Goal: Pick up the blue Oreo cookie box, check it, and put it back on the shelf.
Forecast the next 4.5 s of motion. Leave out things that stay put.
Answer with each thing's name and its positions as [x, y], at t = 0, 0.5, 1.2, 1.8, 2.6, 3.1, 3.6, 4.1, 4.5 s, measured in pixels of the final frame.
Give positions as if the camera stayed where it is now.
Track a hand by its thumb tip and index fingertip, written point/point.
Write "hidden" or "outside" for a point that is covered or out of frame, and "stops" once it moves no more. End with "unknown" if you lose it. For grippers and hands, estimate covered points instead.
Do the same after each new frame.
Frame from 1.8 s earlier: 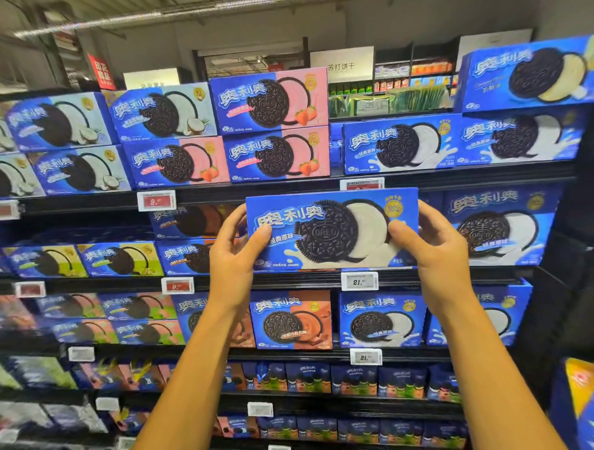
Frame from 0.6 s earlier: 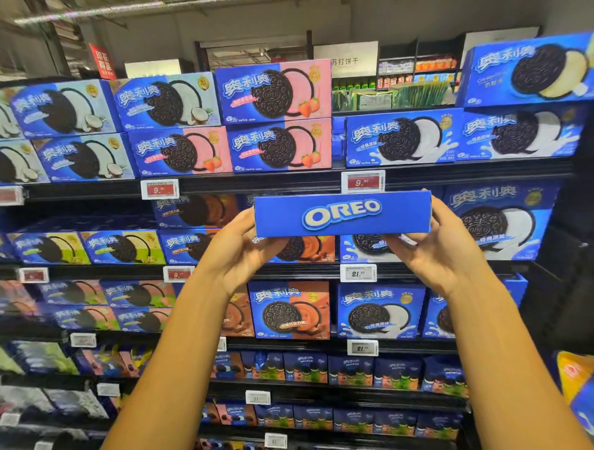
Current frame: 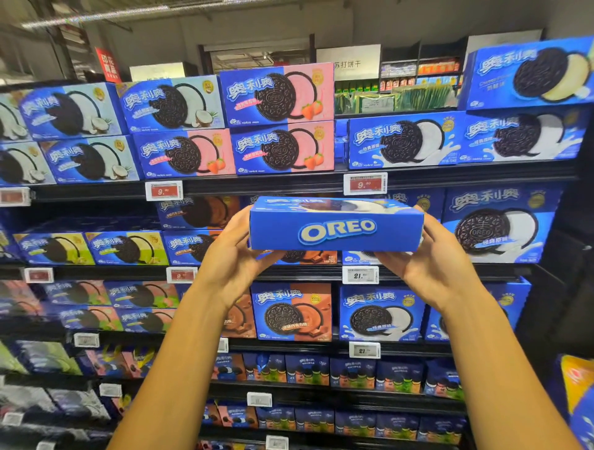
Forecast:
blue original-flavor Oreo box: [336, 225] [322, 222] [328, 223] [352, 214] [344, 223] [329, 260] [312, 264] [284, 275] [261, 286]
left hand: [259, 218]/[266, 204] [242, 218]/[271, 204] [315, 224]/[323, 210] [272, 220]/[280, 212] [273, 232]/[277, 217] [262, 254]/[277, 249] [247, 266]/[255, 256] [271, 277]/[260, 253] [236, 295]/[231, 264]
right hand: [409, 210]/[389, 211] [395, 223]/[389, 213] [330, 219]/[323, 202] [427, 215]/[394, 201] [416, 220]/[395, 210] [395, 244]/[372, 239] [381, 261]/[358, 256] [325, 291]/[308, 294] [306, 298]/[290, 299]

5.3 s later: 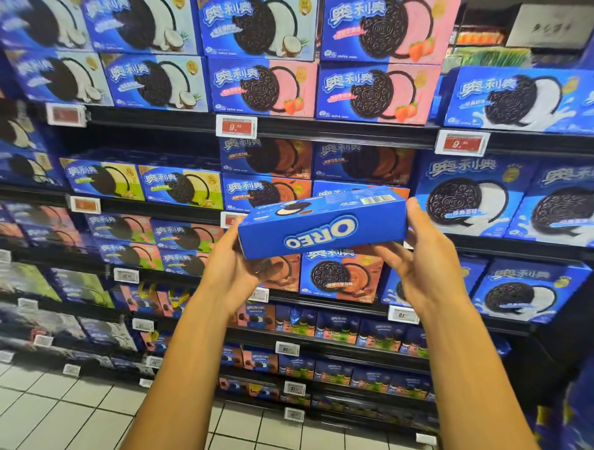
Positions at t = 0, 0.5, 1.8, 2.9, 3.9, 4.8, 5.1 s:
blue original-flavor Oreo box: [324, 223] [308, 217] [292, 223] [325, 189] [335, 177] [326, 163] [320, 168]
left hand: [249, 221]/[273, 219] [236, 215]/[236, 188] [276, 222]/[288, 226] [271, 205]/[236, 154] [283, 167]/[272, 162] [322, 153]/[339, 159] [263, 156]/[299, 155]
right hand: [407, 200]/[385, 207] [386, 214]/[367, 208] [282, 270]/[302, 199] [368, 226]/[374, 182] [404, 178]/[388, 174] [361, 175]/[337, 157] [357, 184]/[352, 157]

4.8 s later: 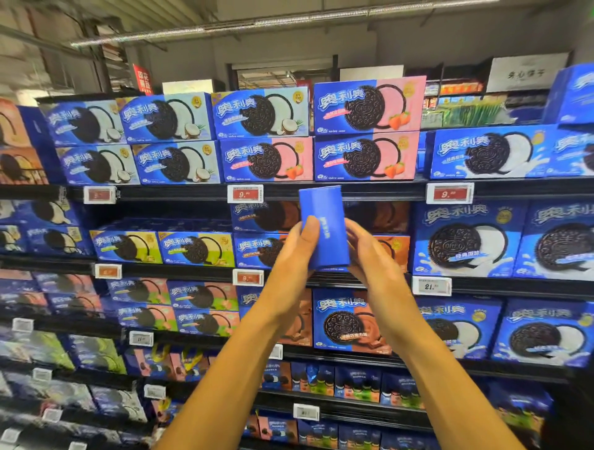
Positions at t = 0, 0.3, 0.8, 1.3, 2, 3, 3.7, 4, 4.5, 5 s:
blue original-flavor Oreo box: [324, 228] [319, 232] [316, 235] [344, 229] [422, 215] [511, 201] [549, 203] [544, 195] [586, 187] outside
left hand: [319, 223]/[335, 222] [269, 227]/[300, 221] [242, 230]/[284, 218] [262, 224]/[276, 207] [357, 217]/[347, 196] [433, 204]/[415, 180] [442, 215]/[463, 203] [451, 199]/[443, 185] [520, 192]/[491, 161] [483, 197]/[474, 142]
right hand: [355, 238]/[333, 222] [354, 244]/[346, 220] [375, 250]/[395, 210] [400, 246]/[422, 207] [487, 237]/[491, 199] [572, 217]/outside outside outside outside outside

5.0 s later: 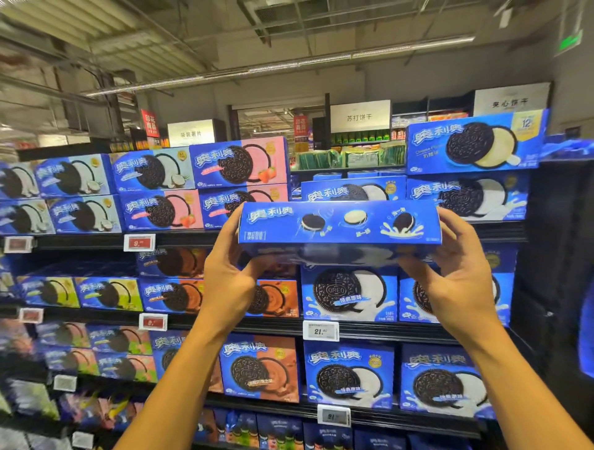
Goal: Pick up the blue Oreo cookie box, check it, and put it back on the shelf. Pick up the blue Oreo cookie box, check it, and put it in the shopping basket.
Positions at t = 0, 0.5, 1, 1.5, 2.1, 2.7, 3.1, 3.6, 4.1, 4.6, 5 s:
blue original-flavor Oreo box: [340, 230] [349, 216] [348, 148] [350, 152] [350, 153] stops
blue cheese-flavor Oreo box: [474, 142] [474, 142] [474, 142] [474, 142] [474, 142] [474, 142] [467, 145] [472, 146] [520, 107] [443, 131] [315, 172]
left hand: [274, 256]/[248, 209] [284, 219]/[272, 198] [299, 151]/[299, 138] [311, 154]/[301, 136] [320, 160]/[307, 136] [343, 150]/[331, 128] [432, 134]/[422, 103] [444, 131]/[424, 123] [476, 84]/[457, 47] [364, 122]/[353, 92] [223, 176]/[218, 148]
right hand: [400, 258]/[425, 210] [417, 217]/[427, 188] [401, 145]/[410, 141] [398, 147]/[408, 151] [395, 145]/[409, 144] [439, 136]/[442, 124] [528, 128]/[568, 107] [525, 145]/[542, 123] [588, 119]/outside [536, 136]/[568, 105] [391, 170]/[410, 135]

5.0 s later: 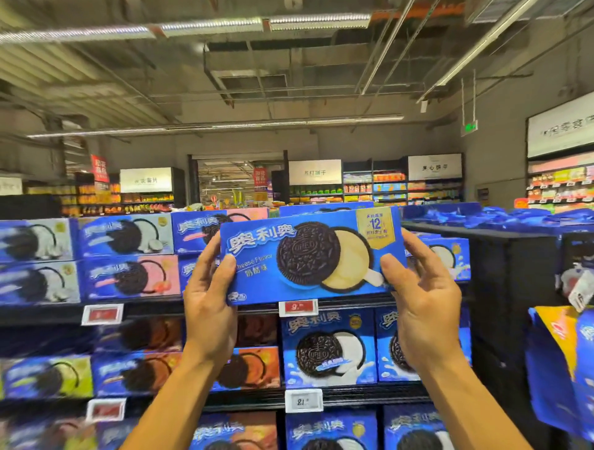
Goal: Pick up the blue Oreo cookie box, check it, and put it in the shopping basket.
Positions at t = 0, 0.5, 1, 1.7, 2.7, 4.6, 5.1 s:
blue cheese-flavor Oreo box: [314, 255] [245, 307] [191, 383] outside outside hidden outside
left hand: [231, 260]/[225, 234] [138, 306]/[129, 268] [86, 406]/[101, 355] outside outside unknown
right hand: [384, 262]/[395, 233] [315, 323]/[331, 277] [250, 398]/[271, 358] outside/[263, 437] outside unknown

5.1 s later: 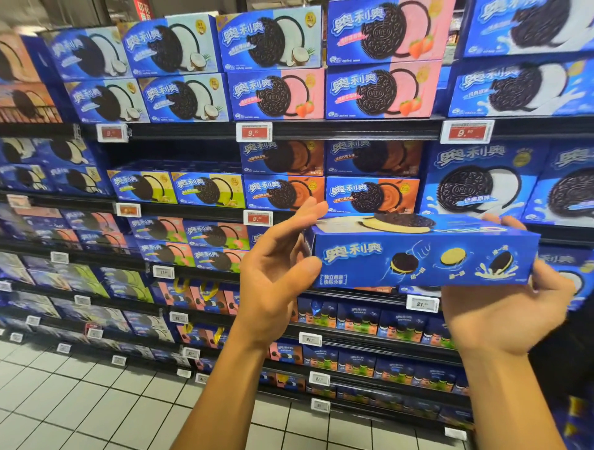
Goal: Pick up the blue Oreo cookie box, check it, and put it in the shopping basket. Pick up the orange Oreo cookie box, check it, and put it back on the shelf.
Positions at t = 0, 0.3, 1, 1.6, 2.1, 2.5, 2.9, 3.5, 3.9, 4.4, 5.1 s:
blue cheese-flavor Oreo box: [422, 251] [398, 239] [359, 221] [461, 263] outside outside outside outside outside outside outside

